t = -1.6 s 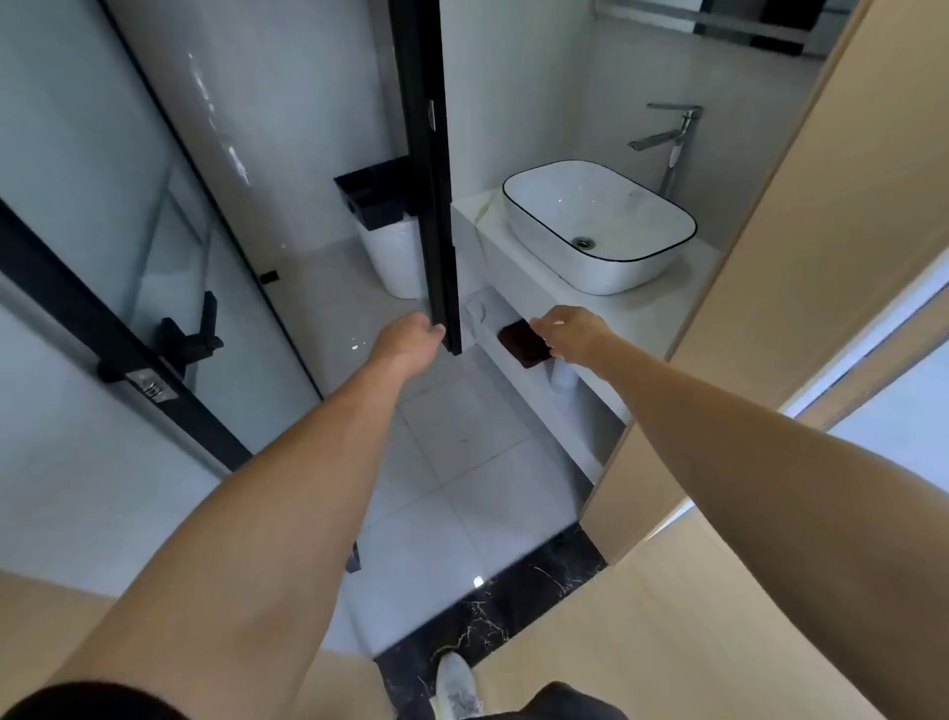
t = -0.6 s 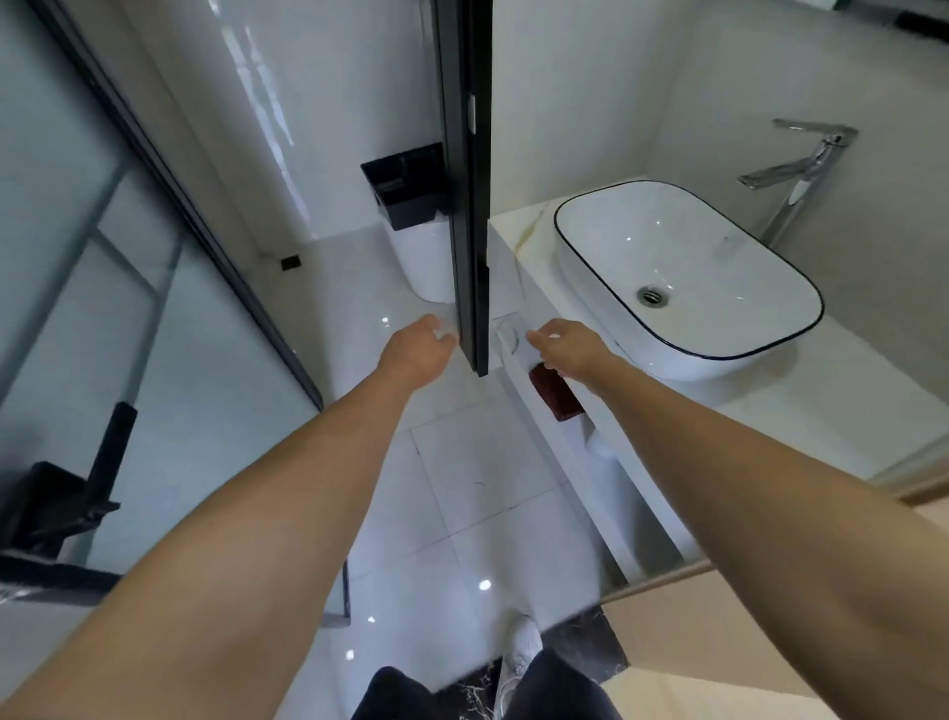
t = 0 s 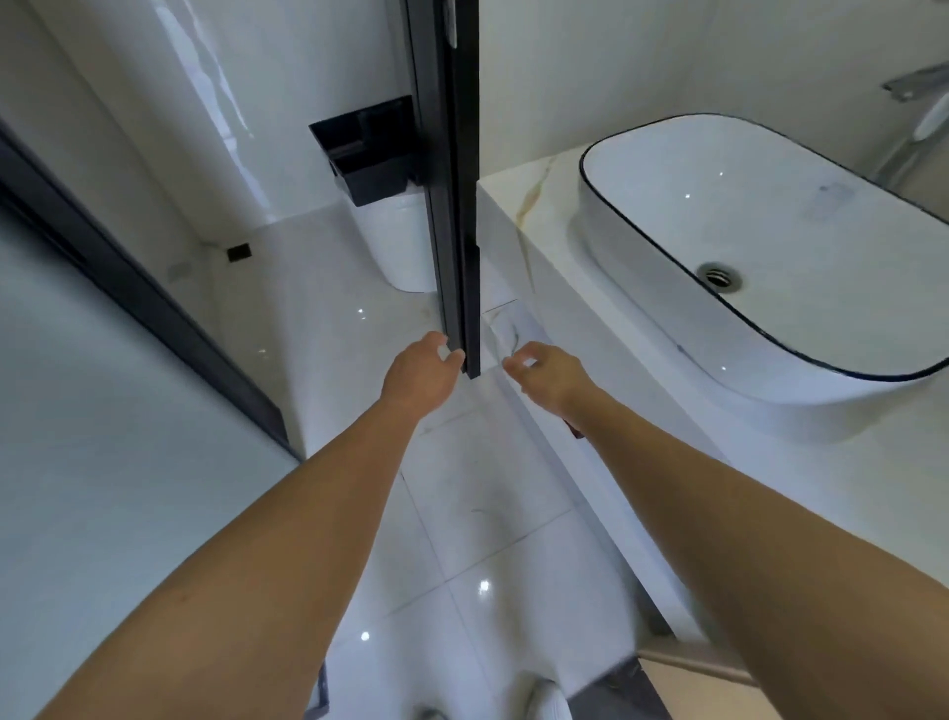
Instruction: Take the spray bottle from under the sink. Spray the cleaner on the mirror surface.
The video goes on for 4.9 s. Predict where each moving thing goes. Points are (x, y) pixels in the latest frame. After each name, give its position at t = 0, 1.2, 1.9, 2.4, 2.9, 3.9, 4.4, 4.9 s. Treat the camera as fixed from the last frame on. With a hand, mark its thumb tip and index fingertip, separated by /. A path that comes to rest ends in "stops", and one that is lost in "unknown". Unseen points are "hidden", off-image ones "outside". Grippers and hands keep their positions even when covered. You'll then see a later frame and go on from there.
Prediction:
white spray bottle with green trigger: (643, 477) (643, 477) (640, 467) (630, 468) (562, 461) (414, 354) (337, 3) hidden
left hand: (458, 346)/(442, 336) (566, 415)/(565, 399) (625, 442)/(631, 435) (622, 439)/(627, 427) (560, 433)/(563, 423) (399, 348)/(394, 334) (357, 52)/(327, 42) unknown
right hand: (507, 356)/(513, 364) (588, 457)/(591, 456) (665, 474)/(666, 462) (656, 469)/(643, 463) (587, 454)/(568, 455) (431, 325)/(414, 335) outside/(351, 6) unknown

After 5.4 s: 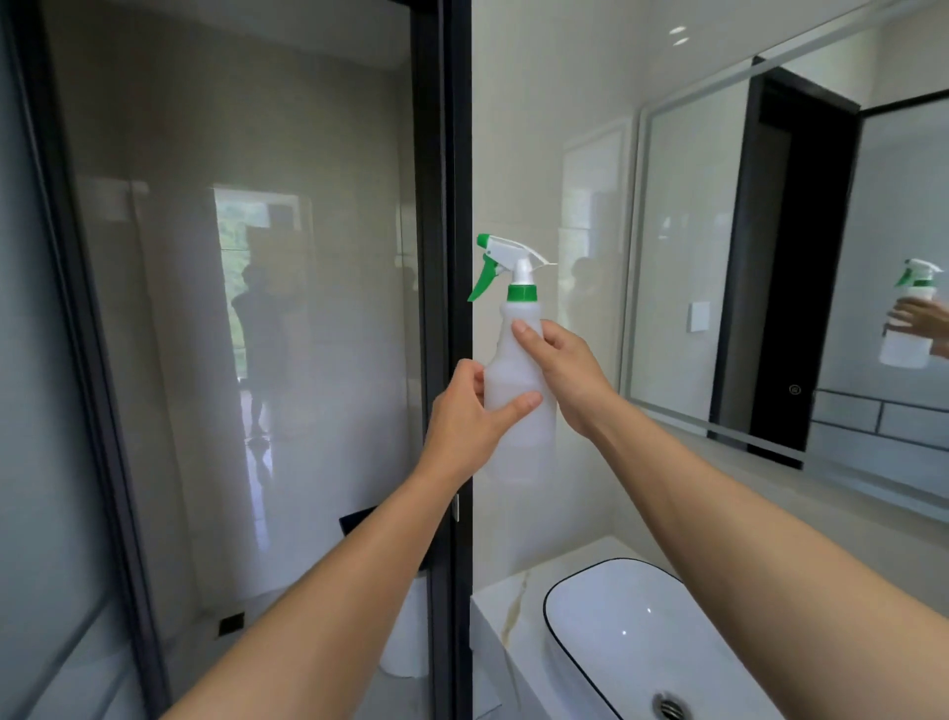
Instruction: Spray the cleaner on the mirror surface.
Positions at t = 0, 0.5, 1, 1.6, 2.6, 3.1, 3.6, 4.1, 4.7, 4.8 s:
white spray bottle with green trigger: (519, 376) (549, 376) (569, 363) (704, 362) (752, 361) (736, 341) (701, 313) (664, 268) (650, 256) (651, 255)
left hand: (538, 394)/(499, 383) (489, 304)/(492, 319) (542, 263)/(552, 271) (689, 252)/(696, 263) (754, 248)/(747, 273) (733, 259)/(741, 269) (724, 265)/(713, 244) (682, 231)/(671, 211) (661, 219)/(651, 211) (662, 217)/(653, 209)
right hand: (512, 320)/(511, 345) (548, 324)/(540, 333) (570, 324)/(563, 331) (705, 313)/(704, 331) (756, 314)/(760, 323) (744, 298)/(741, 300) (687, 279)/(705, 262) (637, 278)/(672, 258) (624, 270)/(660, 250) (626, 269)/(661, 249)

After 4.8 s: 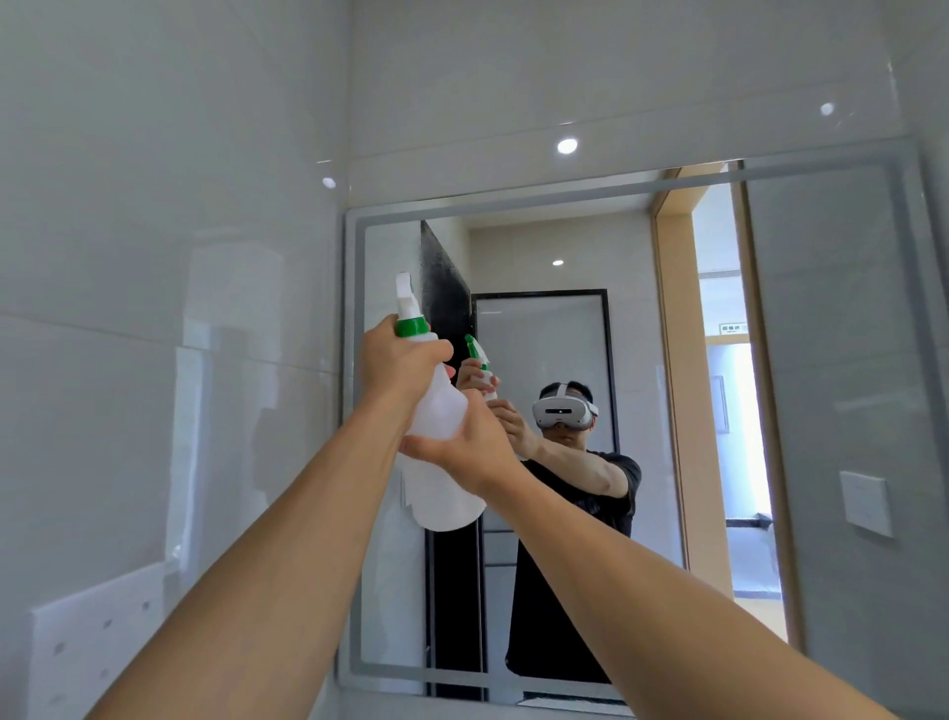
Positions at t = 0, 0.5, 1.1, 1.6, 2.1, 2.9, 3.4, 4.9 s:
white spray bottle with green trigger: (434, 416) (482, 404) (546, 401) (612, 398) (693, 386) (843, 384) (939, 404) outside
left hand: (449, 352)/(433, 338) (504, 342)/(483, 321) (565, 341)/(547, 312) (630, 335)/(616, 306) (725, 317)/(696, 292) (879, 310)/(845, 285) outside/(937, 290) outside/(944, 492)
right hand: (397, 442)/(443, 404) (441, 426)/(489, 389) (506, 424)/(558, 383) (569, 418)/(620, 381) (651, 406)/(703, 373) (782, 406)/(848, 366) (868, 422)/(943, 385) (912, 659)/outside

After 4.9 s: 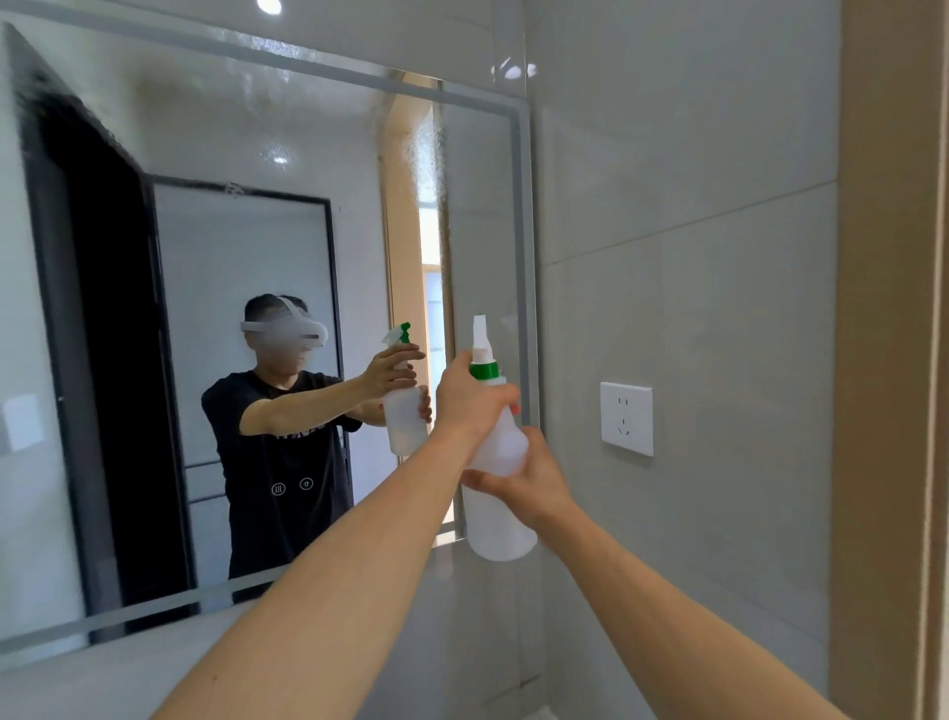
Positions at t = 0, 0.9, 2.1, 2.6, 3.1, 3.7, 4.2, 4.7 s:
white spray bottle with green trigger: (497, 451) (509, 538) (337, 417) (229, 435) (77, 460) outside outside outside
left hand: (519, 393)/(495, 363) (530, 482)/(508, 456) (363, 355)/(338, 320) (254, 372)/(236, 344) (101, 378)/(62, 337) outside outside outside
right hand: (459, 474)/(503, 437) (473, 563)/(514, 523) (294, 445)/(347, 402) (167, 478)/(237, 412) (4, 518)/(97, 442) outside outside outside

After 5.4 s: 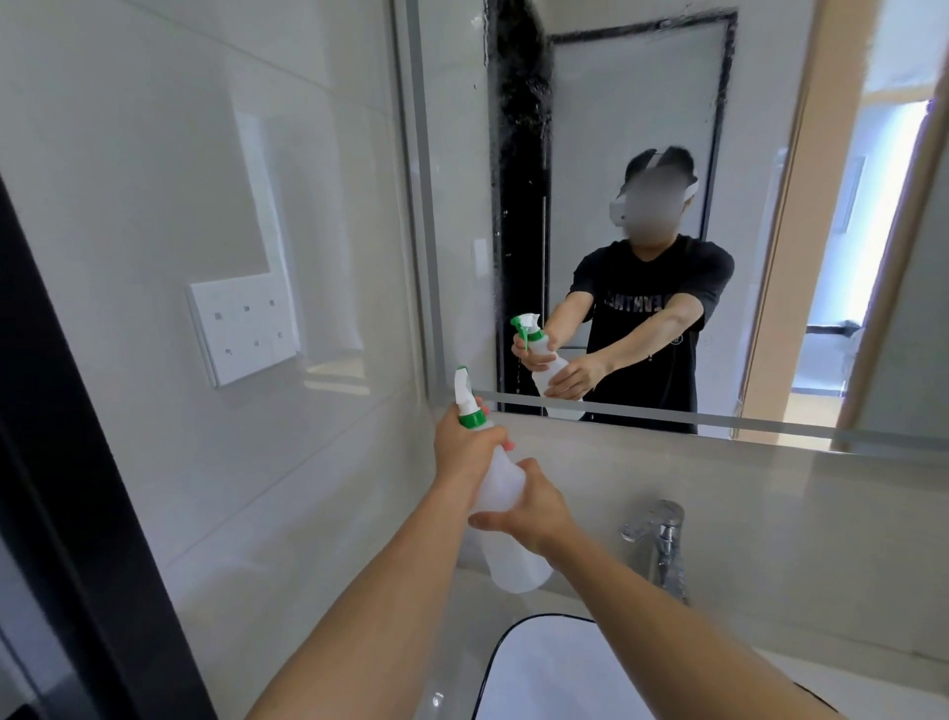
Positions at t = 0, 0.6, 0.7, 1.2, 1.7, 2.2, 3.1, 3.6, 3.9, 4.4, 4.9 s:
white spray bottle with green trigger: (498, 488) (524, 531) (528, 524) (551, 433) (577, 358) (638, 336) (821, 405) (859, 482) (910, 532) outside outside
left hand: (503, 438)/(490, 412) (532, 480)/(518, 458) (540, 475)/(526, 448) (572, 388)/(555, 358) (602, 310)/(588, 263) (667, 288)/(662, 245) (885, 349)/(848, 301) (928, 432)/(889, 386) outside/(944, 437) outside outside
right hand: (470, 519)/(507, 481) (493, 560)/(532, 523) (496, 553)/(537, 513) (517, 460)/(561, 419) (539, 384)/(587, 345) (593, 359)/(651, 316) (763, 423)/(828, 393) (798, 492)/(873, 466) (844, 537)/(922, 523) (892, 597)/outside (885, 630)/outside

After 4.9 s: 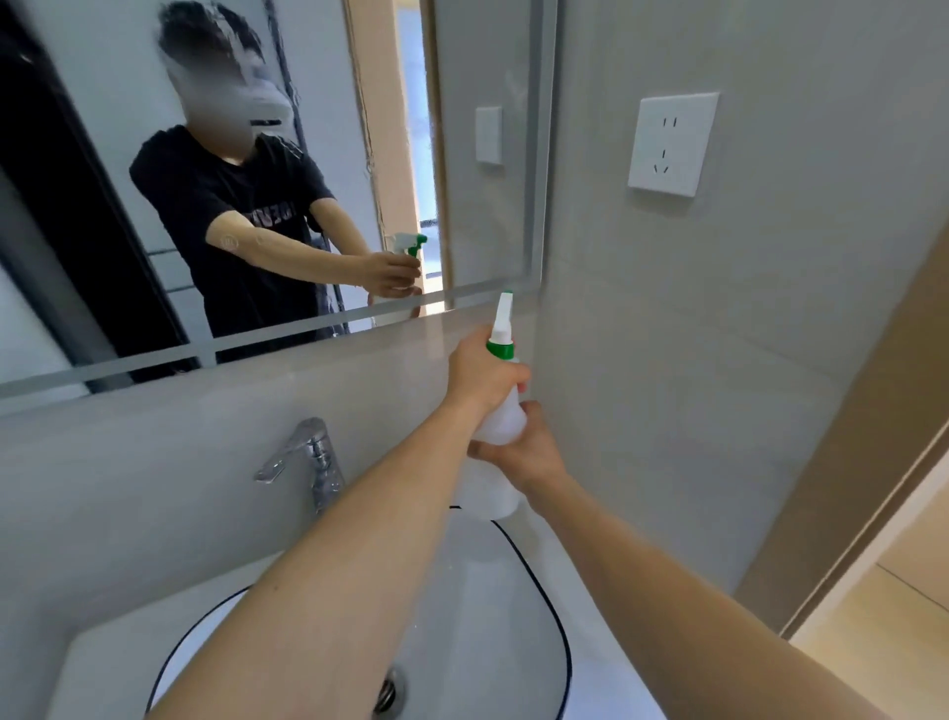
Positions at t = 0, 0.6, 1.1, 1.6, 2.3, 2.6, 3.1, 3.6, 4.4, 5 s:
white spray bottle with green trigger: (498, 422) (404, 440) (308, 436) (204, 402) (32, 405) outside outside (151, 38) (551, 352) (624, 539)
left hand: (522, 379)/(510, 359) (414, 391)/(394, 363) (310, 382)/(275, 341) (208, 338)/(169, 309) (27, 306)/outside outside outside outside (513, 323)/(542, 338) (594, 503)/(611, 523)
right hand: (455, 447)/(502, 417) (372, 483)/(406, 428) (276, 485)/(314, 416) (163, 458)/(212, 385) outside/(40, 385) outside/(5, 283) outside (92, 84)/(168, 29) (526, 388)/(546, 339) (603, 576)/(630, 518)

